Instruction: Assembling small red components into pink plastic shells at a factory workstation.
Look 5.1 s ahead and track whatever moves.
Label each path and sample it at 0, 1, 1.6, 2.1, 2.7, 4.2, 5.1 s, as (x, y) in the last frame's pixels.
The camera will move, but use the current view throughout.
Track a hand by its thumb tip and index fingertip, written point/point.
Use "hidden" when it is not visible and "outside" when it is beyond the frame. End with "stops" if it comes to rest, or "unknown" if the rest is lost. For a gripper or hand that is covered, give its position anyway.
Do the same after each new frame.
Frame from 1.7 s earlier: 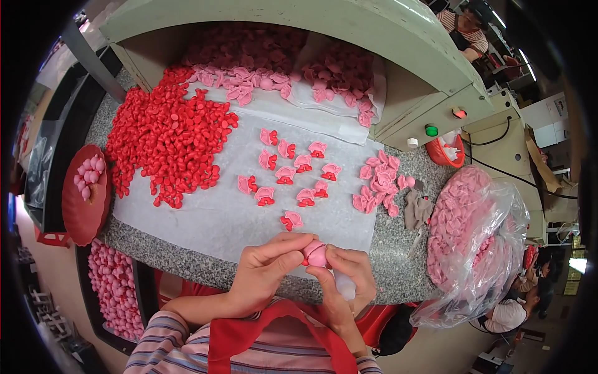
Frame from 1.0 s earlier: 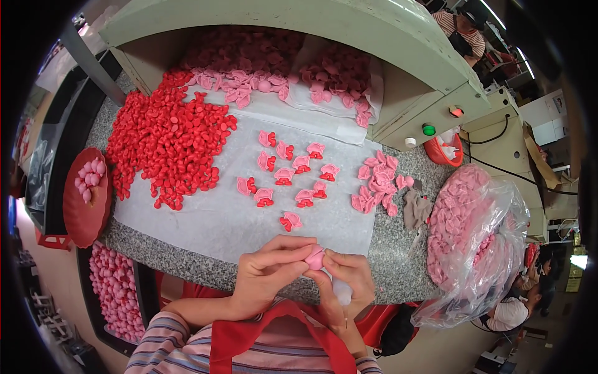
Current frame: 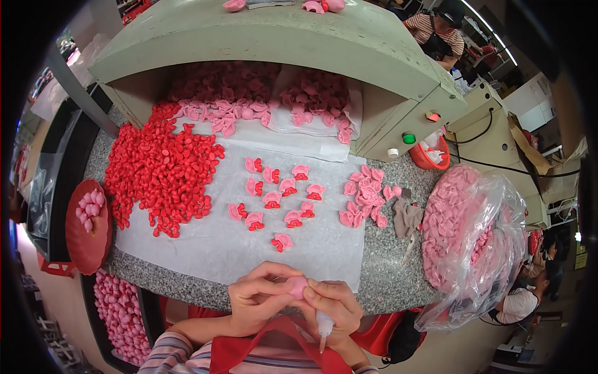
pink plastic toy shell with red feet: (297, 287) (291, 283) (292, 262) (290, 279) (287, 267) (284, 270) (291, 276)
small translucent white glue bottle: (322, 311) (314, 299) (326, 295) (331, 296) (319, 291) (312, 298) (317, 301)
left hand: (290, 297)/(291, 287) (289, 286)/(298, 264) (285, 271)/(297, 247) (291, 295)/(292, 270) (276, 273)/(290, 252) (267, 269)/(287, 256) (283, 280)/(295, 264)

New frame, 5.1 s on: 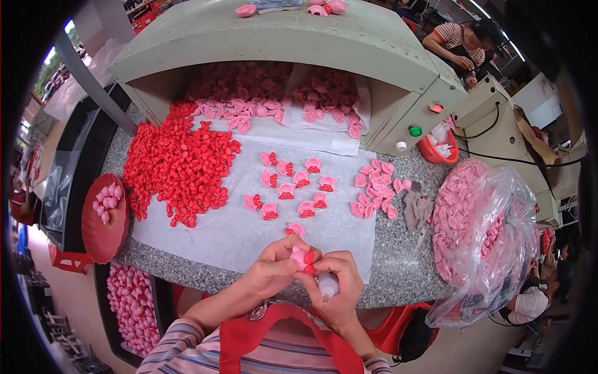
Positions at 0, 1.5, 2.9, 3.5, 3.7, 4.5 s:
small translucent white glue bottle: (327, 285) (335, 285) (322, 286) (339, 279) (340, 279) (339, 273)
left hand: (294, 263)/(307, 249) (298, 275)/(307, 252) (302, 281)/(304, 262) (292, 268)/(304, 246) (293, 265)/(304, 244) (296, 264)/(298, 246)
right hand: (298, 272)/(319, 264) (304, 275)/(315, 262) (287, 289)/(299, 246) (305, 270)/(312, 262) (305, 268)/(311, 260) (309, 264)/(308, 251)

